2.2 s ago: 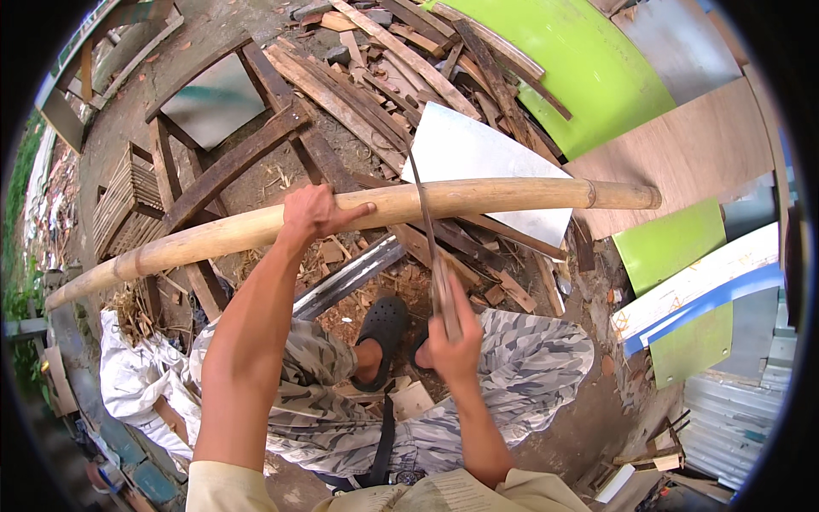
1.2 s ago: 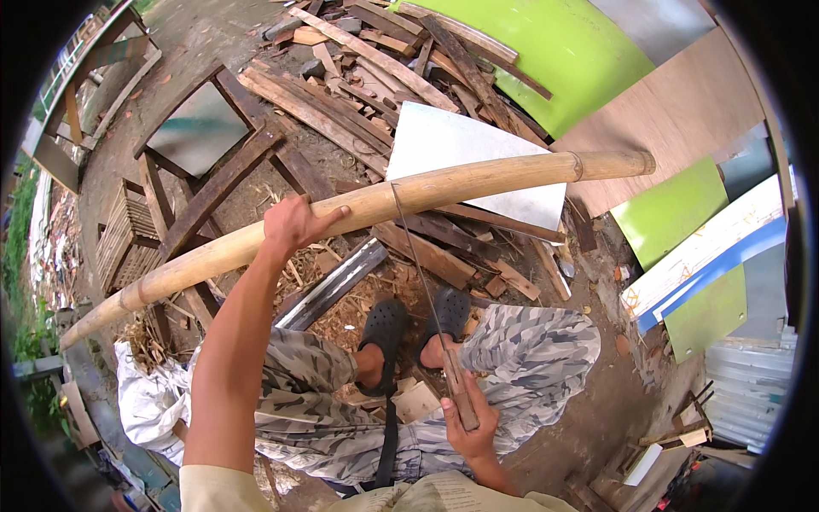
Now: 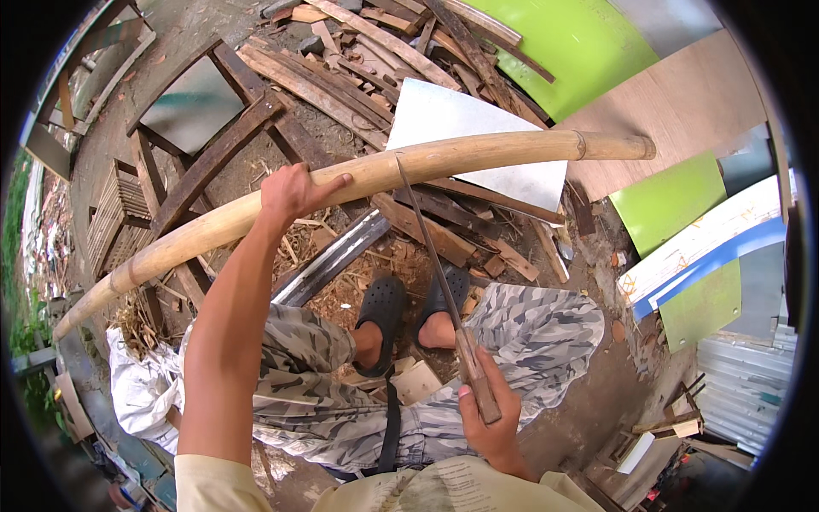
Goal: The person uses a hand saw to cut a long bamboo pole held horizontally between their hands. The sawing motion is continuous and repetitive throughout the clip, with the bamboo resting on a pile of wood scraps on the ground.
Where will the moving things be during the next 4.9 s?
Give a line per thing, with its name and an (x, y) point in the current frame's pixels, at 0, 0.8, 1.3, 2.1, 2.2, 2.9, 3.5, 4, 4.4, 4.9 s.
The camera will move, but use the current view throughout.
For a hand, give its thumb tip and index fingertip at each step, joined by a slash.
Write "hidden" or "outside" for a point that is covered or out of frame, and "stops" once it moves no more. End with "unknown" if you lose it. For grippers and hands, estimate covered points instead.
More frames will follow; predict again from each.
hand saw with wooden handle: (443, 282) (461, 260) (441, 277) (429, 283) (429, 273) (424, 228) (416, 220) (406, 189) (406, 164) (407, 163)
right hand: (468, 389)/(482, 349) (489, 357)/(505, 298) (454, 382)/(478, 334) (435, 377)/(453, 349) (437, 377)/(457, 344) (438, 317)/(456, 275) (431, 303)/(446, 258) (422, 256)/(433, 210) (421, 225)/(431, 185) (423, 233)/(434, 193)

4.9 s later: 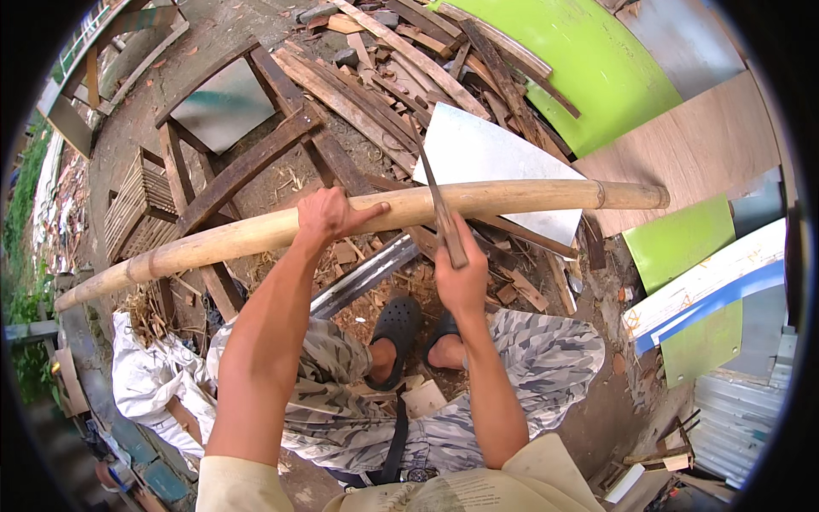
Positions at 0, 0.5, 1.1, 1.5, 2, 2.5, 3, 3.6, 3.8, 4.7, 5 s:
hand saw with wooden handle: (435, 195) (440, 206) (435, 196) (451, 266) (450, 275) (452, 269) (453, 272) (438, 203) (430, 206) (473, 293) (456, 292)
left hand: (386, 209)/(335, 217) (385, 212)/(335, 217) (381, 209)/(331, 218) (380, 212)/(331, 217) (384, 214)/(333, 220) (382, 213)/(333, 216) (380, 212)/(328, 221) (382, 208)/(333, 211) (377, 213)/(327, 219) (375, 212)/(329, 202) (377, 221)/(331, 199)
right hand: (445, 262)/(458, 225) (451, 284)/(463, 247) (442, 252)/(451, 215) (459, 330)/(470, 291) (465, 350)/(478, 311) (467, 355)/(479, 312) (472, 352)/(484, 307) (454, 276)/(463, 235) (436, 273)/(448, 231) (476, 388)/(498, 349) (464, 386)/(482, 347)

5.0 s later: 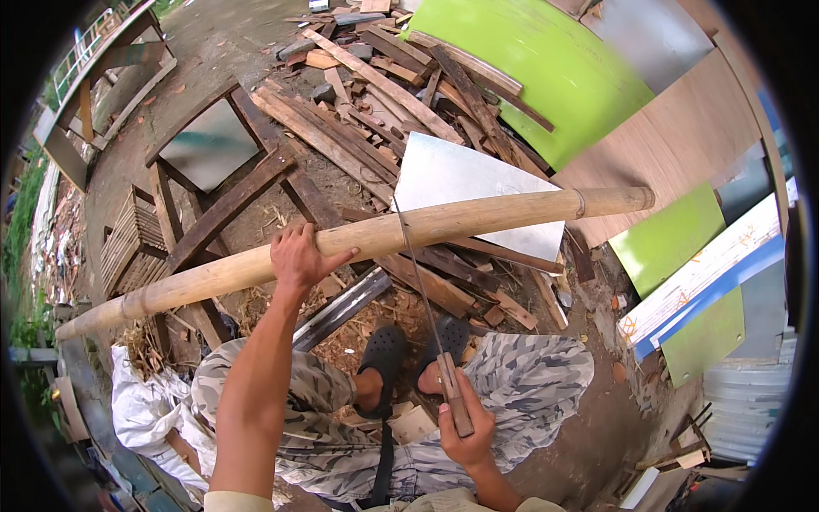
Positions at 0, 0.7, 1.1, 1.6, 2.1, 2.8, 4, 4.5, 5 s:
hand saw with wooden handle: (431, 317) (411, 263) (414, 259) (422, 306) (424, 307) (422, 288) (407, 233) (407, 241) (417, 270)
left hand: (355, 253)/(312, 234) (355, 241)/(311, 237) (352, 240)/(309, 246) (353, 245)/(308, 249) (352, 242)/(307, 248) (353, 244)/(306, 255) (358, 251)/(310, 262) (358, 254)/(309, 265) (353, 257)/(306, 267)
right hand: (445, 409)/(460, 371) (423, 334)/(436, 290) (424, 329)/(435, 286) (436, 391)/(450, 346) (440, 392)/(452, 344) (444, 364)/(454, 320) (424, 291)/(432, 253) (427, 308)/(433, 271) (429, 343)/(440, 301)

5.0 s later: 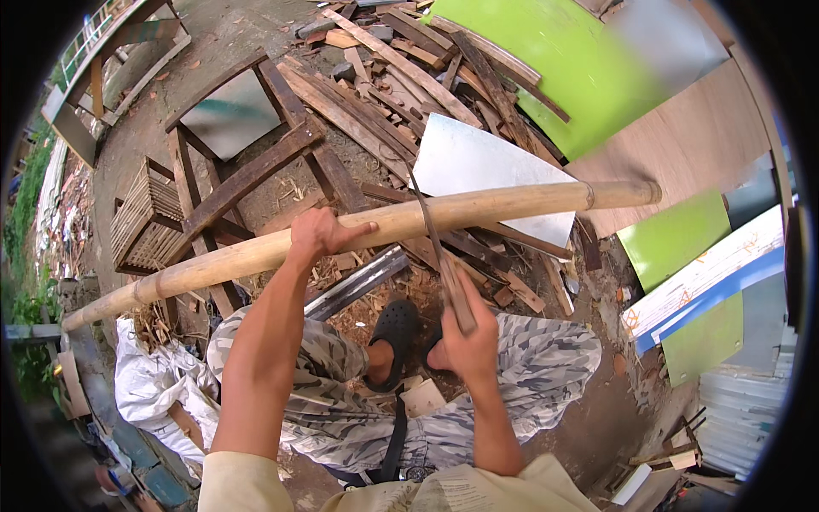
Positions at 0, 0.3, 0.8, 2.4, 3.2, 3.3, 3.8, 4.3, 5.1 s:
hand saw with wooden handle: (435, 241) (436, 284) (449, 301) (420, 214) (446, 291) (440, 246) (448, 310) (461, 288) (429, 236)
left hand: (368, 229)/(319, 239) (364, 226)/(318, 234) (367, 219)/(319, 231) (367, 231)/(318, 237) (367, 235)/(319, 226) (371, 235)/(323, 221) (365, 229)/(322, 221) (369, 233)/(323, 223) (364, 239)/(320, 227)
right hand: (445, 312)/(456, 272) (449, 355)/(460, 310) (467, 390)/(481, 355) (435, 281)/(444, 241) (463, 372)/(474, 333) (456, 325)/(466, 285) (462, 398)/(474, 362) (472, 380)/(487, 345) (446, 320)/(455, 278)

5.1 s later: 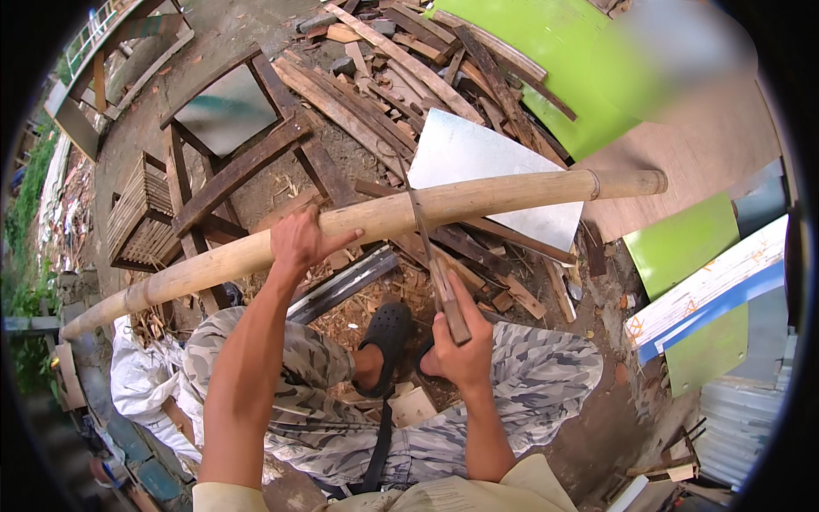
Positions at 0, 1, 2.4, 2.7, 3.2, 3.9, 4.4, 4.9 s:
hand saw with wooden handle: (425, 238) (437, 235) (433, 261) (433, 293) (425, 275) (439, 280) (439, 289) (440, 311)
right hand: (439, 329)/(451, 284) (445, 305)/(457, 262) (443, 339)/(456, 299) (443, 371)/(455, 333) (437, 356)/(451, 321) (447, 359)/(462, 320) (452, 373)/(465, 334) (446, 405)/(461, 371)

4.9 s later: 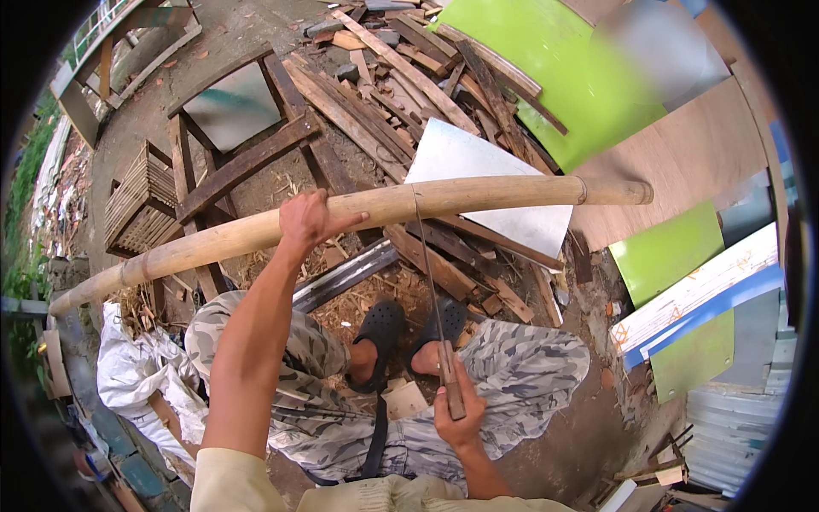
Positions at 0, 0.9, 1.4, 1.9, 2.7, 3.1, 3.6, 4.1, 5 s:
hand saw with wooden handle: (435, 305) (433, 300) (418, 221) (428, 221) (428, 279) (423, 231) (424, 235) (412, 235) (424, 259)
left hand: (365, 225)/(319, 214) (359, 222)/(315, 211) (359, 223)/(316, 210) (358, 219)/(315, 210) (363, 226)/(319, 212) (363, 219)/(319, 211) (360, 204)/(311, 214) (346, 224)/(302, 211) (364, 212)/(324, 214)
right hand: (440, 395)/(454, 361) (441, 384)/(457, 350) (423, 285)/(436, 246) (428, 293)/(443, 254) (435, 357)/(448, 321) (424, 304)/(440, 268) (435, 311)/(449, 273) (417, 303)/(430, 265) (427, 325)/(440, 295)

